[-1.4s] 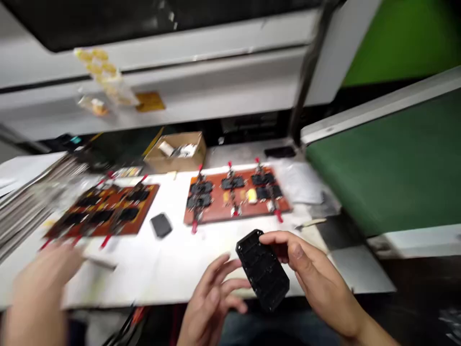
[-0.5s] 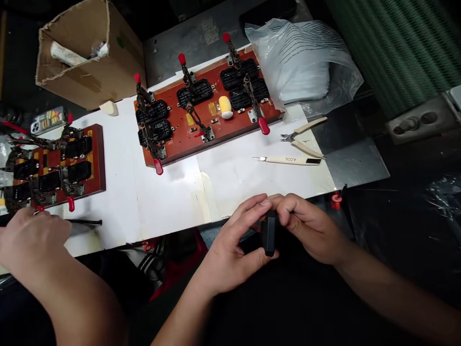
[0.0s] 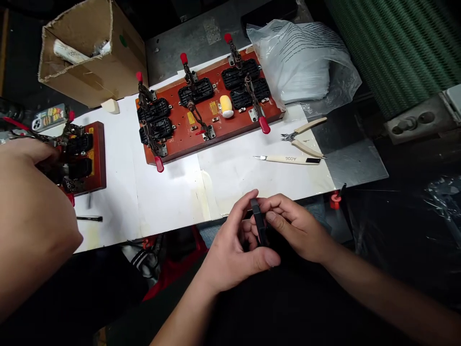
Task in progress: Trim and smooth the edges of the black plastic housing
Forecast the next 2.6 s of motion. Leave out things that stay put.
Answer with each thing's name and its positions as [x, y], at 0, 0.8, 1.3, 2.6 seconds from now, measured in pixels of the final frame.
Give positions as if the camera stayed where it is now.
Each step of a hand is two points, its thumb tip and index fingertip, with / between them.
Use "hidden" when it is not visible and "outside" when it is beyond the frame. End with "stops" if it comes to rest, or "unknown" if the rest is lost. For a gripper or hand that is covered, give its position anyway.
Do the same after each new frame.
black plastic housing: [259, 223] [251, 216] [269, 212] [262, 207]
left hand: [278, 256]/[256, 193] [234, 206]/[246, 197] [249, 213]/[251, 230] [227, 210]/[233, 231]
right hand: [266, 212]/[260, 211] [260, 244]/[262, 236] [299, 224]/[290, 190] [300, 198]/[275, 185]

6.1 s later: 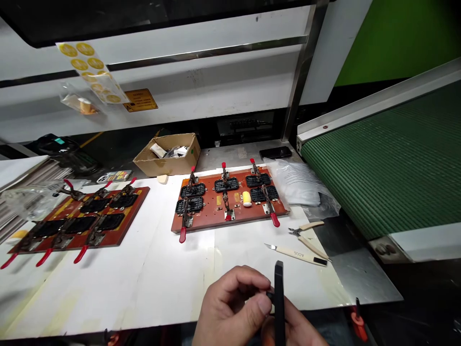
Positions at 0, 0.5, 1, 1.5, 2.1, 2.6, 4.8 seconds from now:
black plastic housing: [279, 303] [260, 320] [264, 332] [263, 313] [262, 305] [251, 291] [225, 201]
red-handled toggle clamp: [228, 209] [228, 209] [228, 209] [228, 209] [228, 209] [228, 209] [225, 218]
left hand: [273, 299]/[267, 287] [251, 333]/[249, 318] [248, 341]/[248, 325] [253, 331]/[252, 318] [249, 322]/[244, 303] [234, 285]/[229, 266] [227, 227]/[228, 234]

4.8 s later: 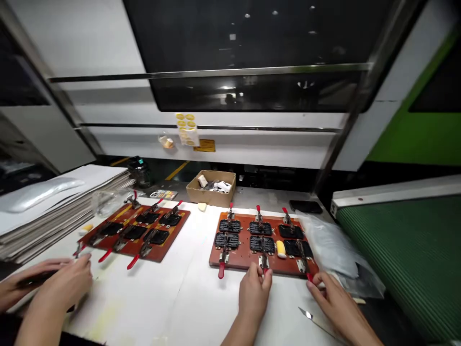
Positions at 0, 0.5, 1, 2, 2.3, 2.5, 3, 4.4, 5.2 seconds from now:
black plastic housing: [297, 249] [297, 249] [297, 249] [292, 268] [289, 328] [290, 338] outside outside outside
cream-handled flush cutters: [358, 311] [358, 311] [358, 311] [358, 311] [358, 311] [355, 307] [363, 332] outside [360, 311]
red-handled toggle clamp: [305, 266] [306, 271] [307, 267] [314, 260] stops
left hand: [267, 274]/[267, 281] [300, 277]/[302, 273] [295, 271]/[299, 271] [280, 260]/[286, 253] [294, 335]/[288, 310] unknown
right hand: [311, 286]/[317, 288] [308, 273]/[313, 292] [326, 252]/[319, 268] [307, 289]/[308, 293] outside [363, 329]/[350, 302] outside/[346, 319] outside [357, 317]/[354, 298]

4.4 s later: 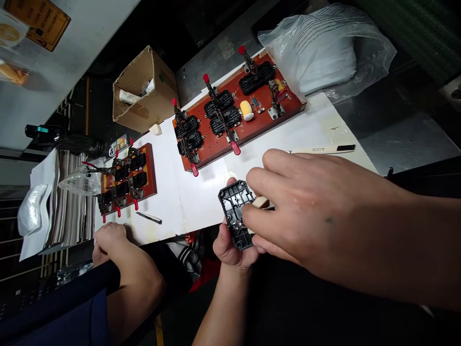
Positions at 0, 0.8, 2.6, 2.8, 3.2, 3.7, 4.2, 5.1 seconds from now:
black plastic housing: [239, 214] [244, 208] hidden hidden [260, 191] [269, 198] stops
cream-handled flush cutters: [261, 204] [331, 121] [339, 119] stops
cream-handled craft knife: [322, 150] [322, 150] [300, 159] [300, 163] [307, 181] [299, 210] stops
left hand: [222, 219]/[235, 189] [250, 216]/[237, 183] outside outside [280, 205]/[260, 177] [286, 212]/[274, 183] stops
right hand: [250, 231]/[266, 224] [327, 129]/[329, 112] [304, 162]/[296, 156] [299, 163]/[293, 157] [314, 182]/[293, 170] [301, 211]/[278, 204] [300, 210]/[278, 202] [299, 207]/[279, 199]

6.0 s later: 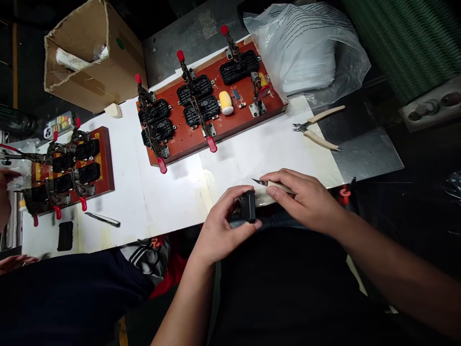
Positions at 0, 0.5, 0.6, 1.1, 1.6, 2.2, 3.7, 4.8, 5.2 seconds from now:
black plastic housing: [248, 207] [249, 208] [249, 207] [251, 207] [254, 208] [251, 209] [250, 201] [259, 212] [248, 200]
cream-handled craft knife: [277, 186] [284, 178] [282, 182] [280, 201] [286, 217] [298, 223] [281, 215] [286, 198] [301, 227]
left hand: [261, 223]/[254, 191] [262, 224]/[256, 191] [262, 223]/[256, 191] [267, 227]/[258, 191] [269, 227]/[258, 190] [268, 231]/[256, 193] [261, 219]/[251, 186] [271, 233]/[263, 193] [263, 221]/[248, 186]
right hand: [268, 189]/[260, 183] [261, 184]/[259, 183] [258, 190]/[255, 183] [269, 200]/[251, 186] [276, 217]/[255, 197] [282, 222]/[265, 222] [275, 215]/[261, 205] [278, 205]/[265, 188] [274, 232]/[260, 217]

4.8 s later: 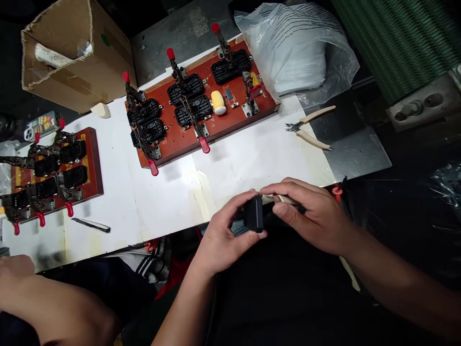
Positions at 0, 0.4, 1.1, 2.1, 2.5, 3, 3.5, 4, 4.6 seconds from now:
black plastic housing: [254, 213] [242, 201] [225, 196] [222, 183] [224, 181] [226, 182] stops
cream-handled craft knife: [279, 199] [295, 228] [285, 163] [266, 187] hidden hidden hidden hidden hidden
small yellow and white tool: [218, 103] [218, 103] [218, 103] [235, 169] [232, 159] [233, 159] [233, 157] [234, 171] [233, 171]
left hand: [266, 234]/[257, 194] [258, 222]/[242, 187] [237, 191]/[213, 171] [235, 196]/[216, 169] [237, 196]/[218, 170] [238, 197]/[221, 170] stops
right hand: [272, 206]/[259, 189] [269, 234]/[254, 219] [283, 167]/[278, 148] [232, 178]/[225, 167] [229, 171]/[224, 158] [227, 172]/[227, 162] [228, 169]/[227, 161] [228, 173]/[222, 168] [237, 174]/[226, 173]

